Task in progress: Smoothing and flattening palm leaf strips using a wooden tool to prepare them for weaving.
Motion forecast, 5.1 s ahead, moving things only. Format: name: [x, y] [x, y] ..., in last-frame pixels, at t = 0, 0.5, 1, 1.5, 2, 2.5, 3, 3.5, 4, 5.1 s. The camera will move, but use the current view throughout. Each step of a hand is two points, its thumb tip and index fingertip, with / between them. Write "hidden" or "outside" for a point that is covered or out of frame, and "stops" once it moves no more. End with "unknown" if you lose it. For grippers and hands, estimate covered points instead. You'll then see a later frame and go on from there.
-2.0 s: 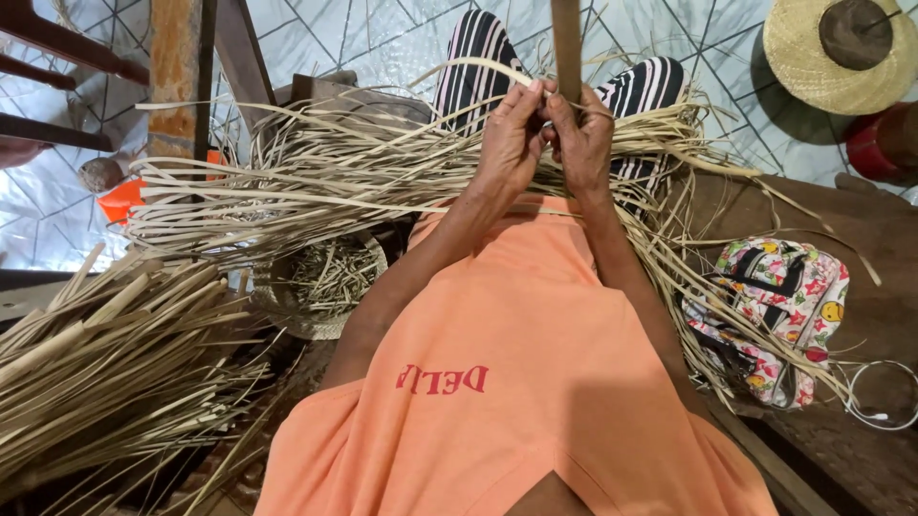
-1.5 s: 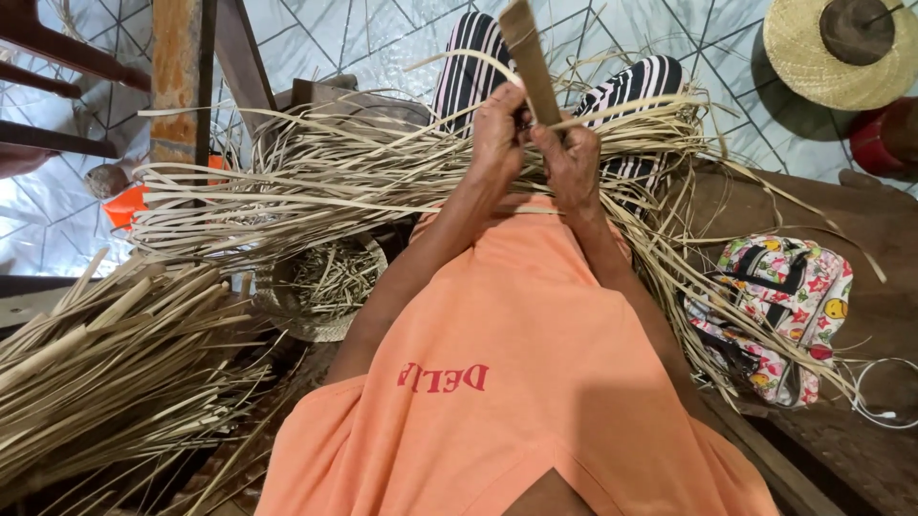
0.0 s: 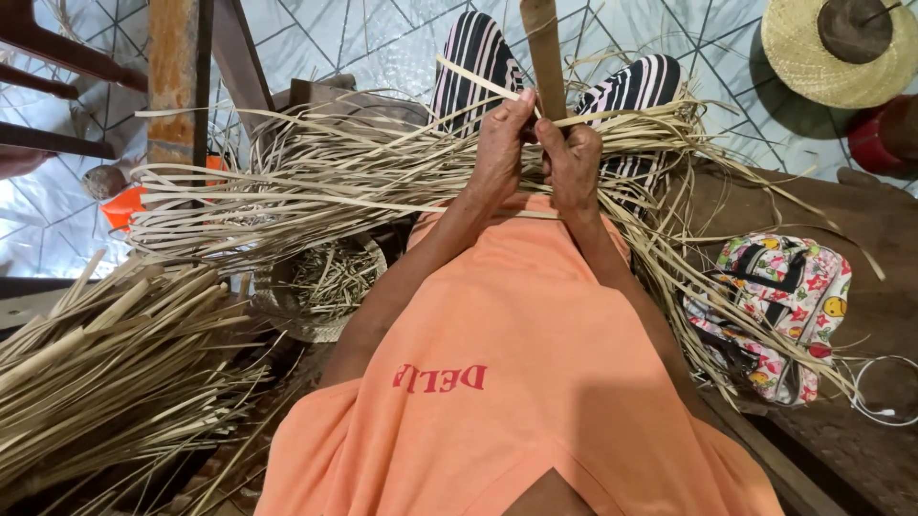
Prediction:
flat wooden stick tool: [548, 79] [537, 125] [571, 85] [541, 82] [564, 123] [535, 92] [507, 116] [501, 175] [569, 83] [552, 113]
single pale palm leaf strip: [552, 122] [536, 160] [573, 121] [554, 124] [551, 161] [560, 168] [571, 162] [536, 184] [589, 120] [548, 151]
left hand: [501, 77]/[524, 99] [403, 56]/[421, 71] [502, 76]/[524, 90] [513, 98]/[522, 115] [425, 55]/[434, 74] [523, 100]/[519, 124] [528, 110]/[521, 119] [444, 55]/[449, 71] [478, 58]/[495, 73] [449, 57]/[464, 71]
right hand: [540, 126]/[541, 152] [535, 165]/[537, 170] [534, 132]/[549, 117] [536, 122]/[531, 148] [554, 162]/[549, 160] [520, 138]/[546, 131] [513, 137]/[545, 150] [506, 194]/[528, 193] [539, 138]/[553, 116] [542, 154]/[534, 150]

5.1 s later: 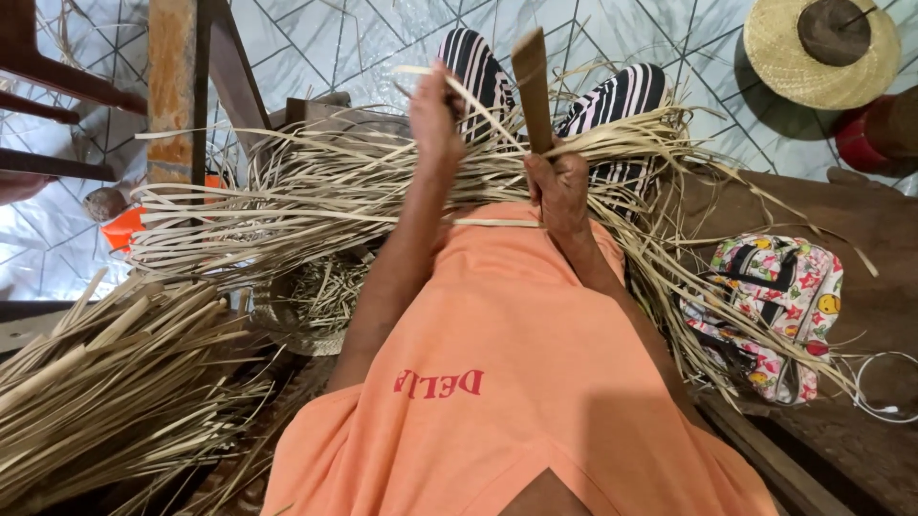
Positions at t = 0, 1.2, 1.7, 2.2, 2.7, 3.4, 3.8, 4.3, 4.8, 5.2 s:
flat wooden stick tool: [538, 118] [559, 93] [727, 97] [639, 93] [566, 87] [582, 99] [590, 121] [630, 126] [553, 82] [536, 71]
single pale palm leaf strip: [536, 155] [555, 140] [612, 125] [608, 126] [568, 120] [565, 137] [559, 155] [591, 156] [569, 116] [540, 121]
left hand: [436, 67]/[452, 80] [515, 116]/[526, 117] [456, 96]/[467, 104] [530, 93]/[540, 101] [539, 107]/[543, 123] [500, 88]/[506, 101] [414, 53]/[428, 68] [376, 33]/[387, 41] [506, 88]/[517, 95] [513, 93]/[523, 104]
right hand: [530, 158]/[521, 154] [552, 135]/[541, 134] [733, 120]/[693, 129] [603, 131]/[619, 120] [561, 113]/[557, 122] [563, 137]/[551, 161] [570, 160]/[563, 165] [607, 164]/[598, 162] [529, 115]/[535, 103] [528, 121]/[524, 138]

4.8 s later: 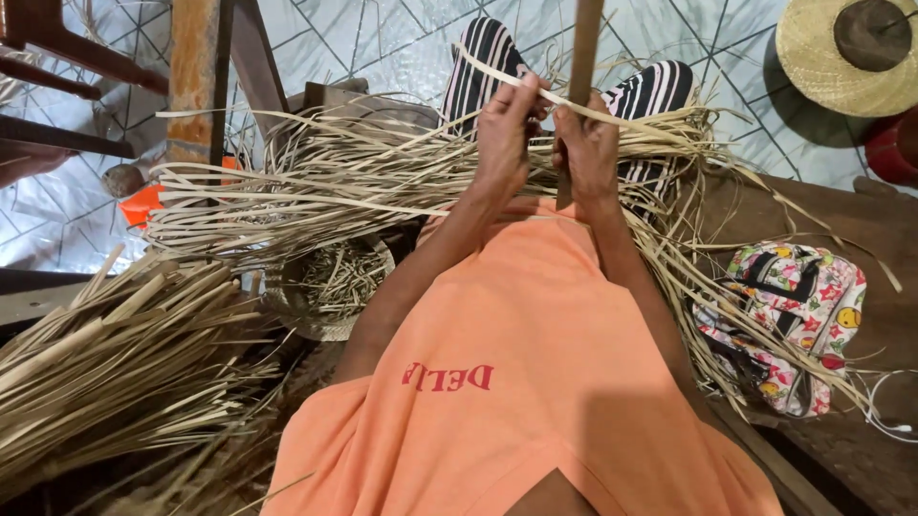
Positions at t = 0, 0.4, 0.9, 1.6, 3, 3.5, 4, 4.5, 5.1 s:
flat wooden stick tool: [581, 79] [564, 67] [607, 98] [638, 106] [635, 102] [632, 99] [606, 94] [577, 88] [644, 108]
single pale palm leaf strip: [595, 115] [565, 118] [584, 136] [613, 139] [638, 134] [622, 140] [631, 149] [587, 129] [605, 149]
left hand: [531, 83]/[542, 91] [539, 89]/[548, 101] [474, 40]/[486, 57] [373, 21]/[398, 29] [568, 117]/[565, 121] [539, 93]/[530, 106] [547, 98]/[540, 109] [544, 96]/[534, 109] [486, 49]/[479, 68]
right hand: [555, 112]/[561, 100] [553, 118]/[548, 135] [592, 142]/[581, 166] [616, 149]/[604, 150] [609, 127]/[617, 114] [609, 138]/[596, 151] [574, 124]/[582, 119] [565, 130]/[562, 129] [617, 158]/[608, 157]

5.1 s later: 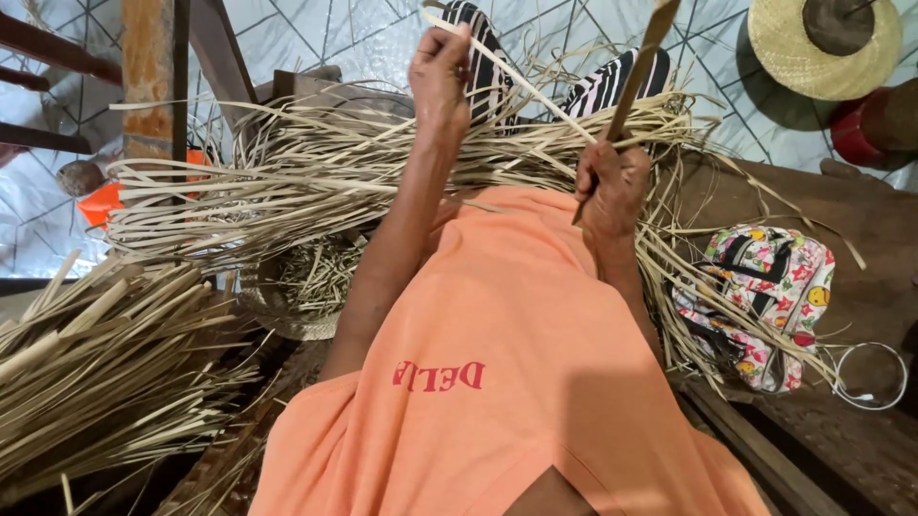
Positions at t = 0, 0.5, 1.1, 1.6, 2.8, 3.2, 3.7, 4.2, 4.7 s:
flat wooden stick tool: [628, 97] [756, 149] [672, 127] [639, 89] [525, 98] [529, 99] [530, 167] [589, 248] [744, 162]
single pale palm leaf strip: [588, 139] [569, 123] [614, 176] [632, 188] [595, 187] [606, 163] [566, 175] [531, 190] [637, 100]
left hand: [466, 34]/[458, 54] [371, 10]/[364, 24] [488, 38]/[485, 49] [566, 95]/[551, 95] [543, 93]/[530, 102] [530, 82]/[520, 96] [481, 36]/[476, 45] outside/[358, 6] outside
right hand: [602, 148]/[592, 148] [702, 186]/[699, 192] [609, 211]/[638, 156] [584, 128]/[632, 105] [528, 113]/[564, 117] [523, 117]/[567, 125] [526, 183]/[557, 185] [583, 261]/[595, 259] [743, 185]/[723, 161]

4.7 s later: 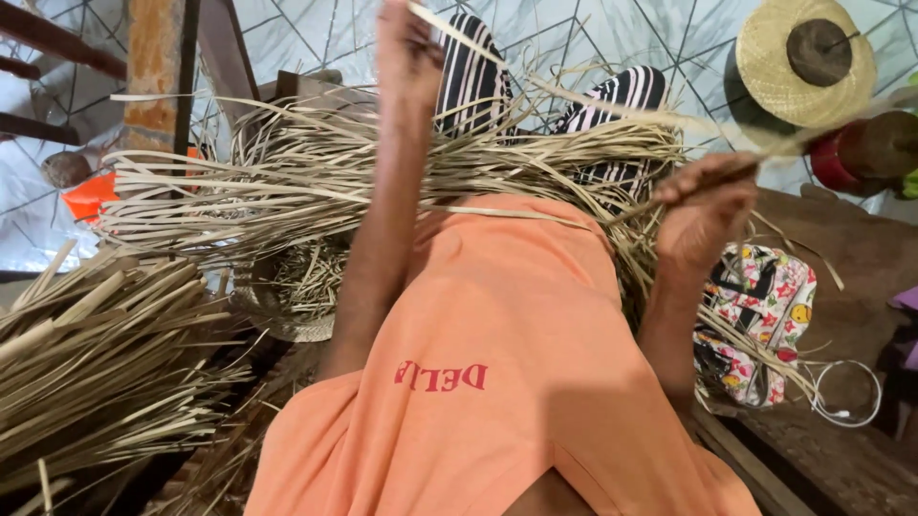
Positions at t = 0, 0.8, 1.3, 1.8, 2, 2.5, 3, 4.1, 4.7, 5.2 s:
flat wooden stick tool: [732, 172] [596, 93] [590, 104] [655, 113] [654, 108] [606, 96] [595, 98] [736, 124] [596, 101] [564, 91]
single pale palm leaf strip: [631, 112] [664, 181] [604, 140] [510, 87] [601, 118] [566, 126] [570, 130] [569, 123] [579, 111] [550, 116]
left hand: [397, 3]/[400, 8] [559, 102]/[555, 96] [498, 55]/[485, 63] outside [363, 18]/[391, 20] [565, 122]/[594, 112] [552, 120]/[562, 139] [349, 33]/[364, 48] [523, 89]/[538, 99] [516, 91]/[528, 104]
right hand: [731, 193]/[712, 171] [575, 121]/[570, 110] [582, 133]/[572, 136] [630, 157]/[611, 169] [629, 148]/[610, 152] [595, 139]/[581, 142] [579, 140]/[566, 151] [701, 169]/[690, 177] [574, 125]/[574, 122] [555, 121]/[546, 142]

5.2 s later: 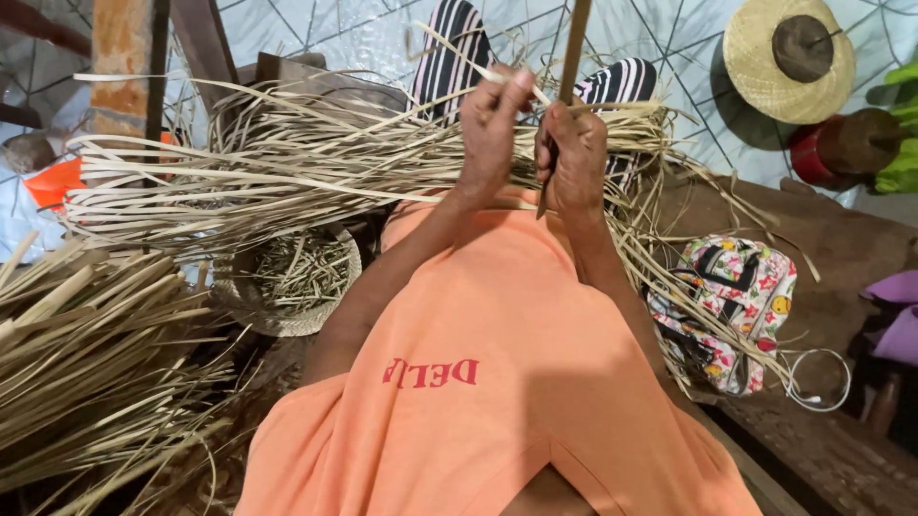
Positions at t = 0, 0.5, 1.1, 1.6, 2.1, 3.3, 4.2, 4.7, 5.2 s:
flat wooden stick tool: [568, 79] [680, 130] [816, 243] [597, 91] [527, 105] [752, 201] [595, 93] [664, 122] [696, 114]
single pale palm leaf strip: [552, 105] [572, 114] [620, 121] [599, 172] [590, 145] [578, 37] [569, 98] [548, 94] [581, 77]
left hand: [518, 76]/[529, 91] [435, 31]/[441, 59] [431, 26]/[440, 55] [540, 93]/[534, 113] [541, 93]/[545, 109] [455, 8]/[469, 28] [533, 78]/[540, 97] [396, 24]/[408, 55] [435, 48]/[484, 46]
right hand: [558, 110]/[547, 131] [660, 172]/[634, 186] [812, 252]/[794, 241] [564, 117]/[593, 114] [532, 123]/[564, 136] [849, 221]/[792, 200] [586, 109]/[568, 134] [657, 148]/[632, 177] [675, 133]/[659, 147]

